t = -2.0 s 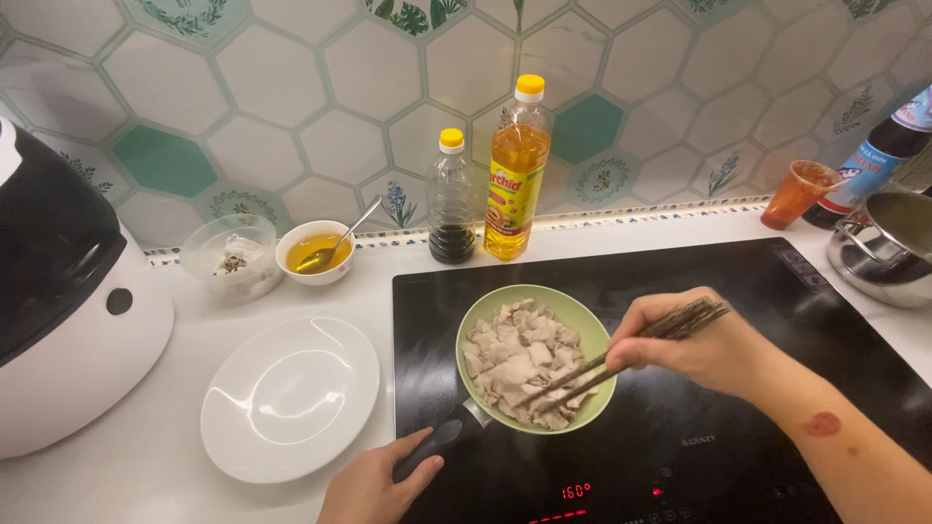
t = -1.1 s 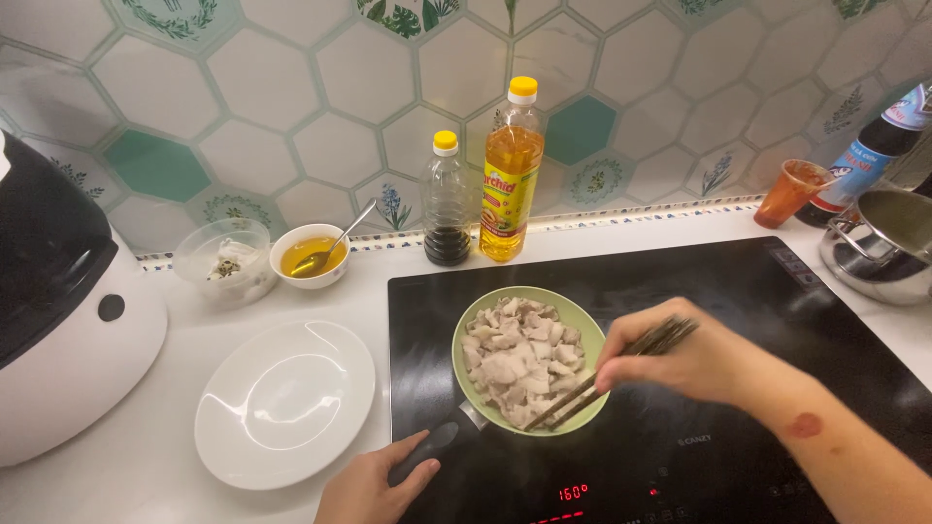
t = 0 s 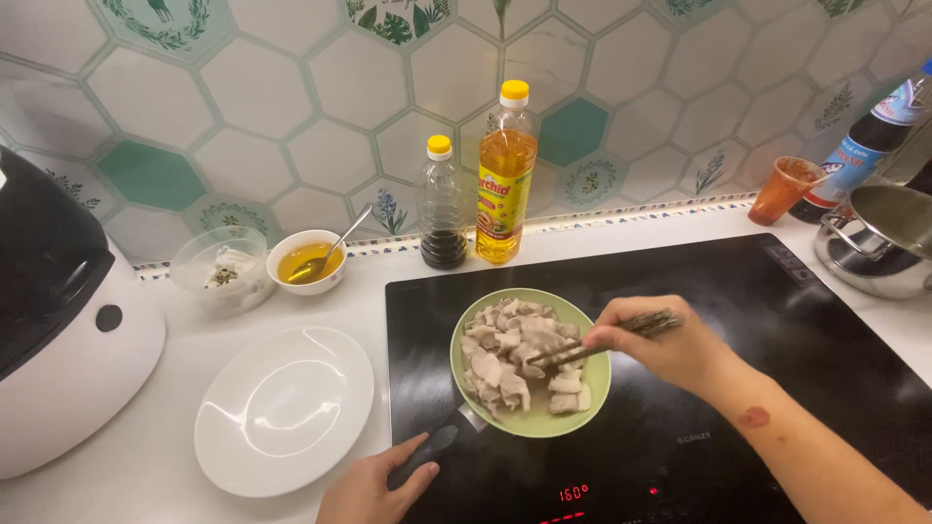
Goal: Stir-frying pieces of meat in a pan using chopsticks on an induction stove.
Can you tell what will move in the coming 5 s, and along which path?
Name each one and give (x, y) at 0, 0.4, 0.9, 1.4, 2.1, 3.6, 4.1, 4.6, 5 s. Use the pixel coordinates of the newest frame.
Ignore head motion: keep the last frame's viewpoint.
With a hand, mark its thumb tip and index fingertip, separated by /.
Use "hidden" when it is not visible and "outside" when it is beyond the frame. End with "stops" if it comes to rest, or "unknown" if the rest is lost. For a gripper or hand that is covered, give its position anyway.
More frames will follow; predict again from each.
pair of dark chopsticks: (603, 342) (556, 307) (525, 341) (559, 314) (612, 283) (608, 338) (583, 345) (599, 341) (587, 333)
pale meat slices: (524, 357) (523, 362) (520, 373) (526, 370) (536, 367) (502, 371) (523, 363) stops
right hand: (595, 336)/(593, 341) (555, 299)/(557, 302) (512, 325)/(516, 328) (548, 303)/(550, 313) (603, 259)/(596, 266) (594, 303)/(589, 332) (575, 335)/(570, 338) (589, 330)/(589, 341) (583, 333)/(582, 331)

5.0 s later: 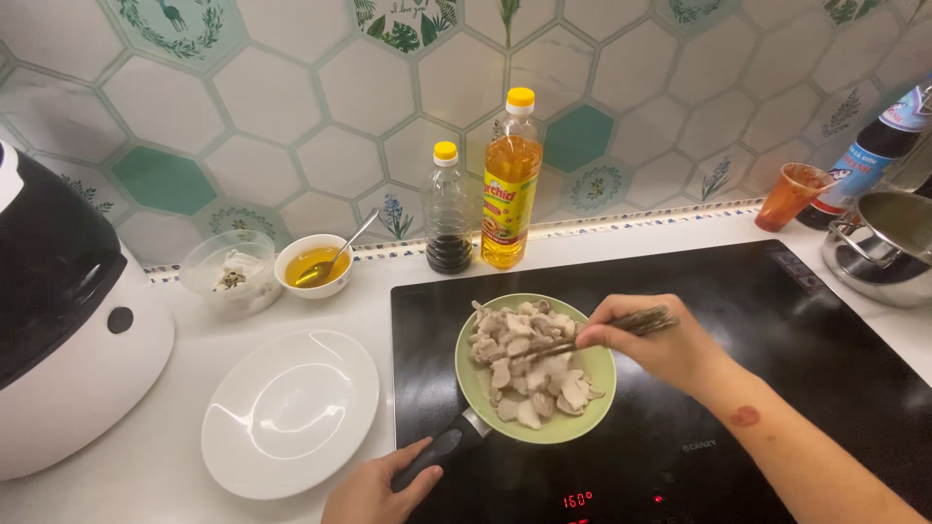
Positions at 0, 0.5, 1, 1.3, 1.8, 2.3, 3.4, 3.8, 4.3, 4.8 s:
pair of dark chopsticks: (591, 338) (567, 351) (581, 312) (603, 295) (567, 316) (592, 312) (614, 326) (594, 378) (594, 321) (577, 367)
right hand: (587, 337)/(586, 335) (557, 339)/(557, 347) (572, 281)/(574, 298) (596, 269)/(594, 289) (565, 310)/(564, 314) (587, 300)/(580, 306) (612, 317)/(607, 322) (583, 371)/(583, 375) (590, 317)/(588, 319) (566, 370)/(566, 371)

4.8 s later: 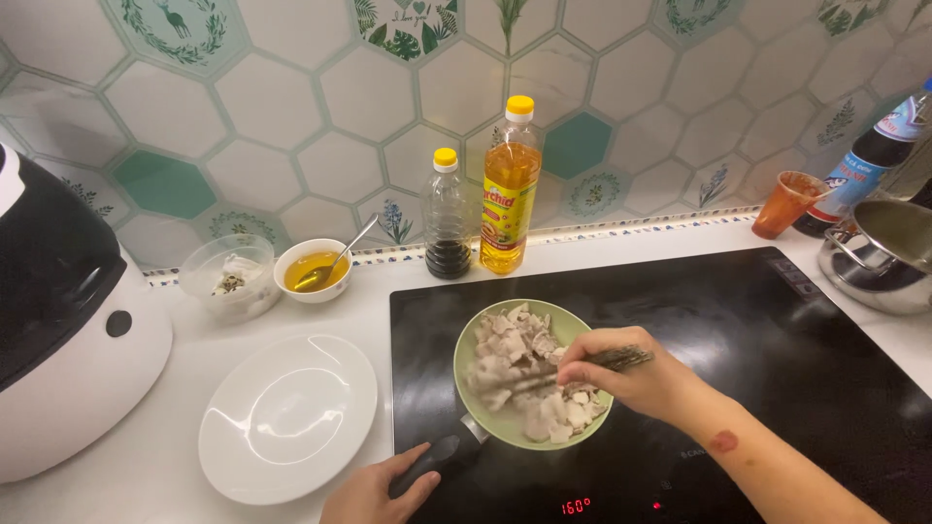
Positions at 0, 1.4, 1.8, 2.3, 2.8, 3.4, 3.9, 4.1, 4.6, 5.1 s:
pair of dark chopsticks: (575, 371) (558, 338) (627, 296) (559, 355) (580, 327) (587, 345) (608, 338) (586, 374) (604, 331) (579, 373)
right hand: (564, 374)/(565, 376) (557, 315)/(551, 331) (619, 271)/(621, 283) (556, 336)/(552, 347) (574, 326)/(573, 328) (580, 335)/(575, 342) (599, 323)/(592, 336) (575, 361)/(577, 371) (601, 323)/(600, 326) (580, 378)/(580, 374)

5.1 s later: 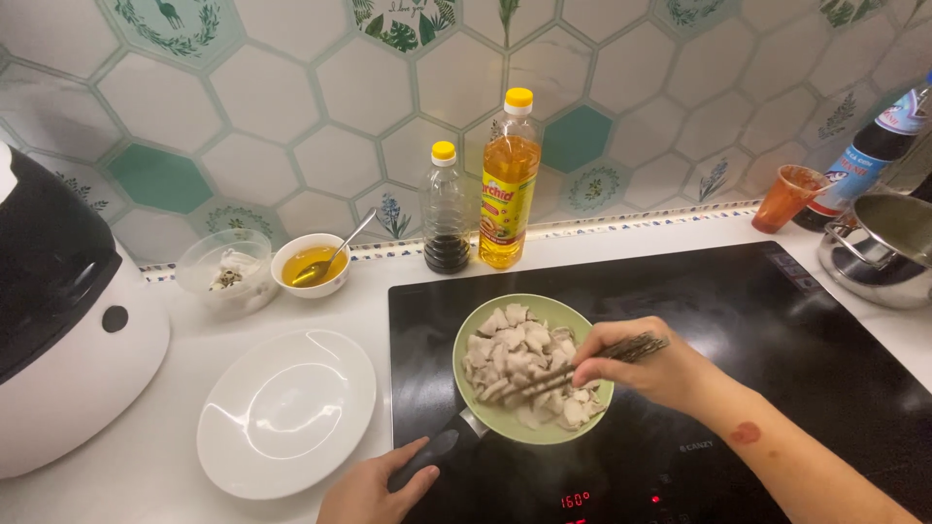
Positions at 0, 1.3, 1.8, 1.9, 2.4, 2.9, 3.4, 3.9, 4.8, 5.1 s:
pair of dark chopsticks: (580, 370) (631, 327) (599, 365) (613, 337) (636, 343) (632, 304) (596, 367) (598, 316) (609, 296) (592, 327)
pale meat slices: (527, 365) (527, 364) (527, 361) (527, 357) (525, 372) (525, 367) (524, 369) (528, 369) (540, 374) (536, 383)
right hand: (581, 375)/(581, 371) (621, 316)/(628, 329) (592, 369)/(594, 370) (612, 329)/(608, 333) (632, 313)/(626, 330) (628, 293)/(622, 297) (593, 346)/(585, 360) (594, 304)/(589, 308) (599, 277)/(597, 284) (586, 297)/(579, 316)

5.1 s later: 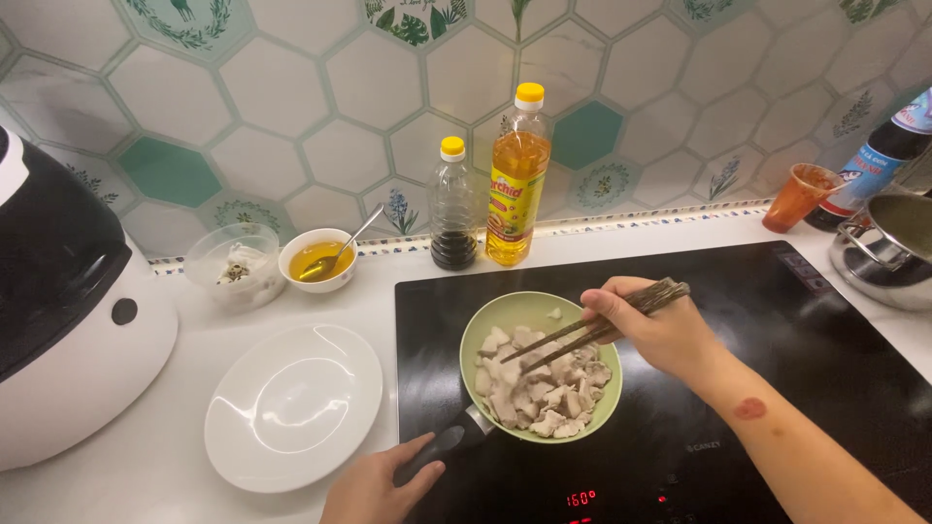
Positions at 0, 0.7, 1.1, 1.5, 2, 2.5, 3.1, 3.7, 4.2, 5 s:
pair of dark chopsticks: (600, 326) (599, 320) (567, 351) (596, 317) (575, 346) (583, 326) (631, 303) (580, 322) (572, 351) (576, 378)
right hand: (594, 295)/(587, 315) (595, 314)/(594, 317) (565, 340)/(561, 346) (592, 312)/(593, 315) (577, 329)/(569, 337) (577, 312)/(574, 323) (623, 282)/(612, 289) (576, 318)/(575, 318) (569, 337)/(561, 343) (562, 372)/(562, 374)

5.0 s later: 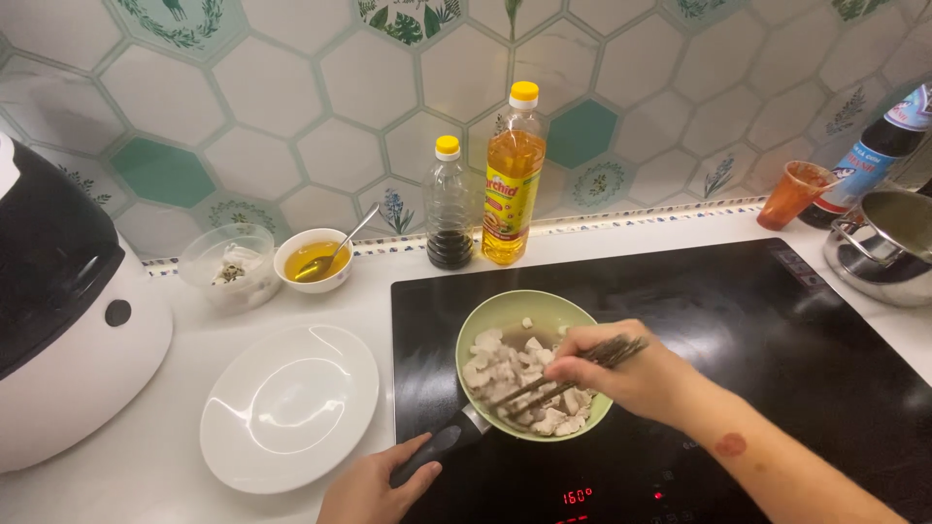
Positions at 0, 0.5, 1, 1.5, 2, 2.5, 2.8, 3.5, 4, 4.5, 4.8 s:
pair of dark chopsticks: (571, 377) (591, 325) (573, 352) (591, 331) (588, 317) (584, 332) (586, 324) (624, 320) (605, 345) (607, 340) (624, 354)
pale meat slices: (527, 383) (537, 368) (533, 367) (536, 370) (544, 369) (536, 377) (542, 369) (535, 369) (524, 372) stops
right hand: (556, 371)/(557, 373) (582, 323)/(585, 326) (573, 346)/(572, 348) (580, 316)/(578, 327) (583, 299)/(577, 307) (578, 304)/(570, 323) (577, 306)/(571, 316) (602, 299)/(613, 317) (589, 324)/(597, 341) (592, 319)/(600, 335) (614, 310)/(614, 342)

